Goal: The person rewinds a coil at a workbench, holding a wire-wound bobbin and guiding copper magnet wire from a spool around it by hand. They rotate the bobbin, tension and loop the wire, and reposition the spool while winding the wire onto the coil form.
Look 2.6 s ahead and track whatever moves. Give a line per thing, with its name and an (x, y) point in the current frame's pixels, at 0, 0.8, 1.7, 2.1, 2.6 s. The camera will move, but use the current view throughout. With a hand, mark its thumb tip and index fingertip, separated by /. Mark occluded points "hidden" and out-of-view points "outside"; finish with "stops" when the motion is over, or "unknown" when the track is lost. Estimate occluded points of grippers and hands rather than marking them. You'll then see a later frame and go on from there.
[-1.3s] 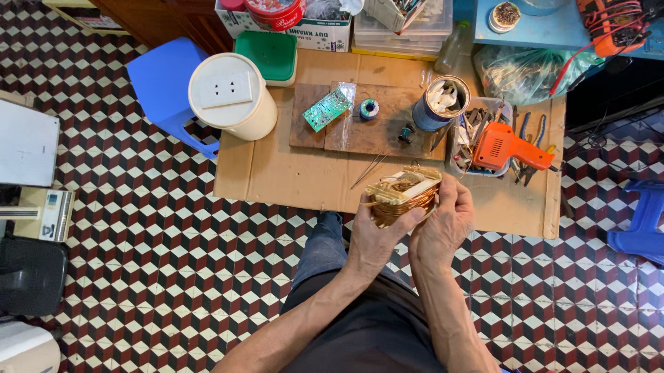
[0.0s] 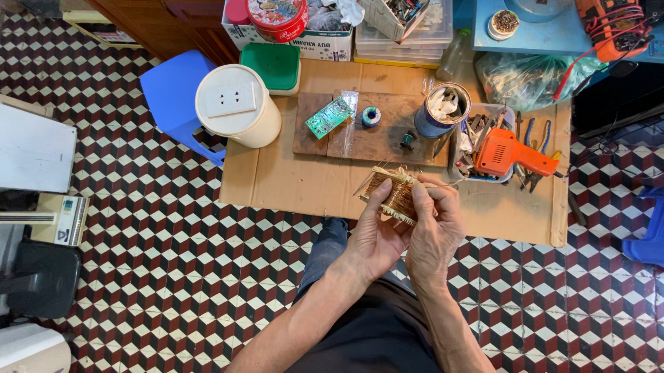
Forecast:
copper wire-wound bobbin: (395, 196) (394, 200) (392, 211) (392, 214) (394, 218)
left hand: (383, 188)/(401, 187) (377, 190)/(400, 190) (375, 193)/(397, 198) (376, 194)/(396, 199) (381, 196)/(402, 202)
right hand: (421, 189)/(416, 192) (422, 185)/(417, 192) (408, 196)/(408, 200) (407, 193)/(407, 196) (417, 192)/(414, 199)

